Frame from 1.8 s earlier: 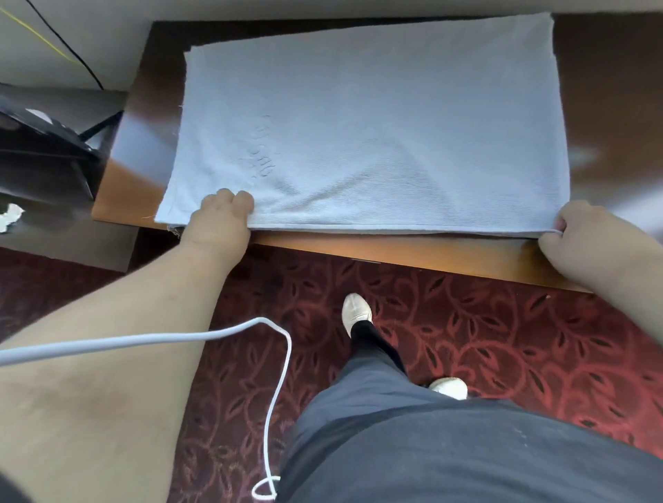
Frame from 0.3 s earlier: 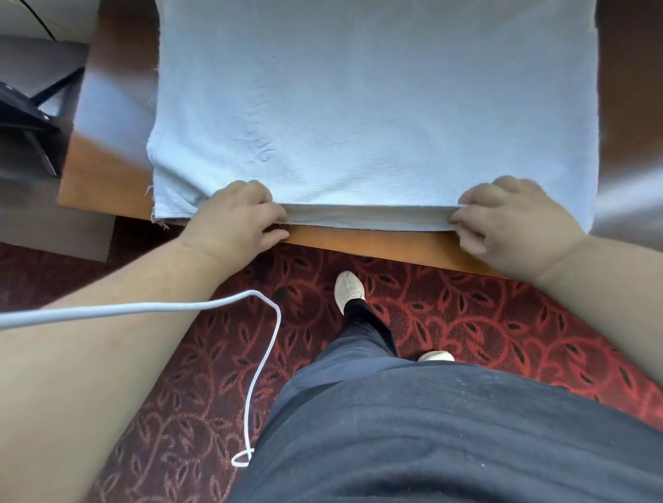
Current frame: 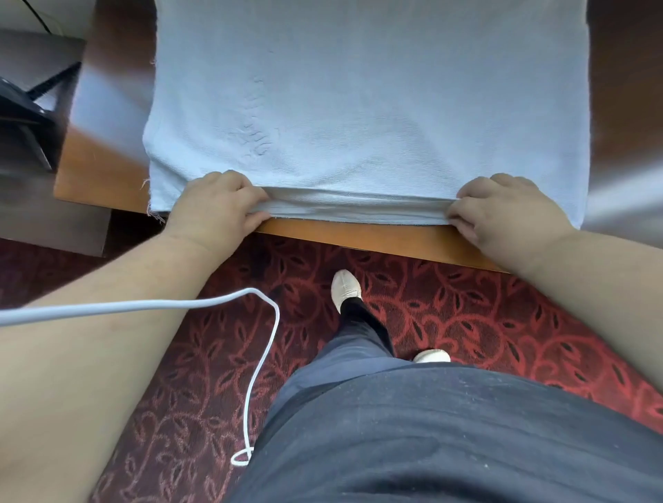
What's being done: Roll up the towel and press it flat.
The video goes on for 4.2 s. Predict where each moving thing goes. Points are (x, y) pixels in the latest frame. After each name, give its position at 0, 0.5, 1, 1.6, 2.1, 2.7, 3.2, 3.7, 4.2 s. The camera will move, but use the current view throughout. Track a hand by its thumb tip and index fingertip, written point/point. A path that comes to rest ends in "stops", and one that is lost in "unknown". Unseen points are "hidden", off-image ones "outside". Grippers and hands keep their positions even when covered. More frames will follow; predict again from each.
left hand: (260, 212)/(254, 197) (259, 203)/(252, 199) (236, 165)/(234, 165) (260, 29)/(265, 21) (260, 221)/(252, 209) (299, 180)/(301, 159) (249, 84)/(231, 53) (222, 51)/(217, 50) (165, 177)/(173, 166)
right hand: (455, 220)/(458, 216) (453, 209)/(456, 210) (462, 197)/(463, 198) (522, 78)/(496, 49) (388, 242)/(376, 191) (385, 226)/(382, 174) (463, 105)/(483, 69) (544, 108)/(528, 93) (577, 173)/(535, 150)

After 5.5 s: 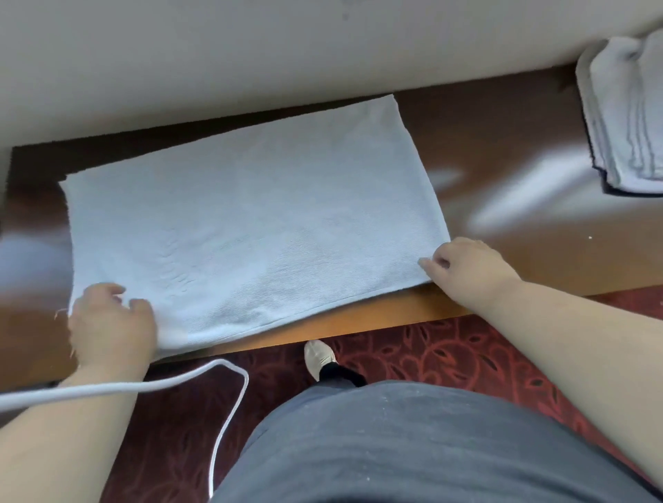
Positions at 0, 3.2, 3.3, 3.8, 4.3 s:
white towel with embossed lettering: (254, 228) hidden hidden (166, 242) (224, 223)

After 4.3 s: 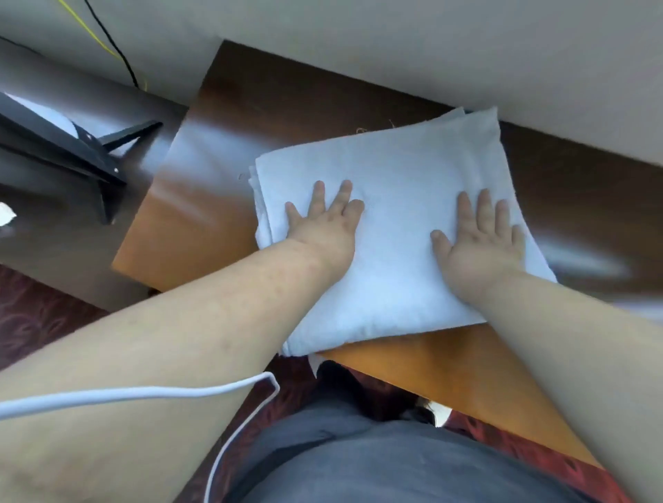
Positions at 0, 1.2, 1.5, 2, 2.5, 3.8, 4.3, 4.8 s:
white towel with embossed lettering: (399, 228) (435, 252) (427, 251) (422, 247) (419, 248) (422, 295) (450, 291) (442, 213)
left hand: (314, 241)/(355, 199) (333, 194)/(319, 195) (319, 202)/(303, 205) (413, 211)/(414, 172) (375, 197)/(371, 157) (308, 353)/(327, 306) (331, 284)/(326, 234) (369, 111)/(345, 121)
right hand: (436, 232)/(464, 197) (578, 187)/(585, 182) (571, 184)/(576, 182) (471, 253)/(491, 217) (488, 287)/(531, 253) (497, 433)/(511, 371) (577, 369)/(617, 345) (584, 206)/(584, 209)

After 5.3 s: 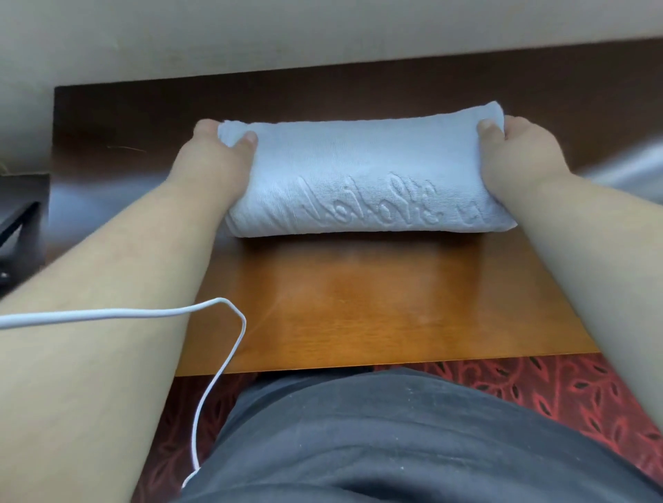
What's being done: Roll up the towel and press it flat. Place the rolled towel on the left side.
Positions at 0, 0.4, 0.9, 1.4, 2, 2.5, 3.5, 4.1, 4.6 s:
white towel with embossed lettering: (363, 174) (369, 187) (375, 179) (369, 163) (371, 164) (388, 201) (105, 107) (55, 79) (90, 103)
left hand: (246, 130)/(213, 122) (251, 168)/(209, 146) (399, 188)/(392, 141) (339, 156)/(331, 106) (286, 130)/(267, 96) (260, 176)/(264, 215) (8, 84)/(28, 116) (74, 112)/(54, 64) (104, 143)/(99, 104)
right hand: (492, 119)/(490, 134) (499, 162)/(522, 131) (401, 172)/(407, 132) (400, 165)/(422, 114) (432, 147)/(460, 113) (494, 150)/(483, 177) (246, 86)/(265, 89) (204, 93)/(229, 48) (199, 143)/(222, 88)

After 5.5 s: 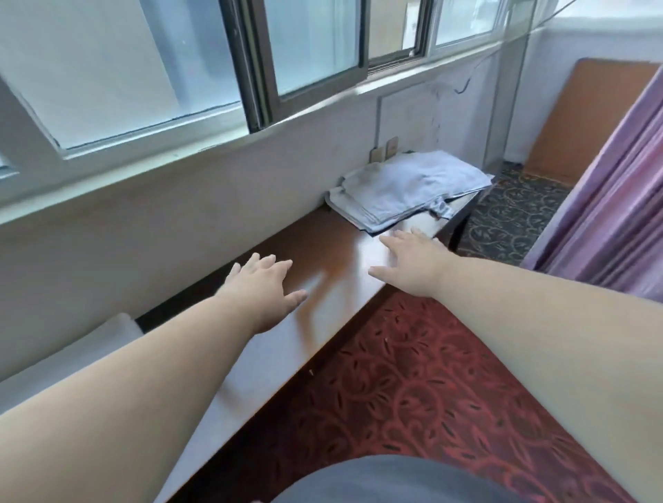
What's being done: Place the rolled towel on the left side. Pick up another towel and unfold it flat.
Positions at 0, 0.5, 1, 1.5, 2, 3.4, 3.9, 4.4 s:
white towel with frayed edge: (414, 181) (414, 181) (414, 181) (414, 181) (414, 181) (415, 183) (407, 171) (407, 167)
left hand: (305, 288)/(287, 256) (380, 248)/(366, 225) (405, 211)/(395, 195) (410, 201)/(395, 190) (386, 182)/(378, 177) (383, 165)/(373, 168) (393, 153)/(389, 151) (393, 147)/(389, 145)
right hand: (368, 267)/(382, 233) (445, 250)/(454, 219) (461, 220)/(473, 197) (468, 188)/(462, 167) (439, 172)/(435, 162) (413, 156)/(420, 155) (401, 155)/(407, 148) (395, 156)/(401, 146)

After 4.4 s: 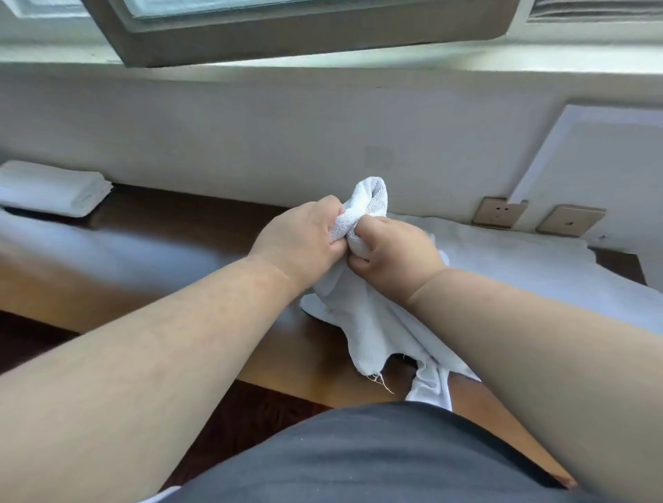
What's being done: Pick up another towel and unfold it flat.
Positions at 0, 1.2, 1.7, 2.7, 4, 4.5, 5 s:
white towel with frayed edge: (363, 290) (62, 279) (80, 260) (124, 264) (220, 284) (193, 252) (185, 265)
left hand: (346, 236)/(335, 228) (4, 221)/outside (45, 198)/(36, 191) (127, 212)/(131, 210) (279, 247)/(287, 225) (232, 280)/(247, 259) (119, 275)/(125, 251)
right hand: (356, 254)/(371, 248) (21, 235)/(27, 230) (51, 231)/(51, 222) (128, 220)/(147, 221) (253, 326)/(261, 338) (214, 307)/(225, 281) (141, 279)/(152, 264)

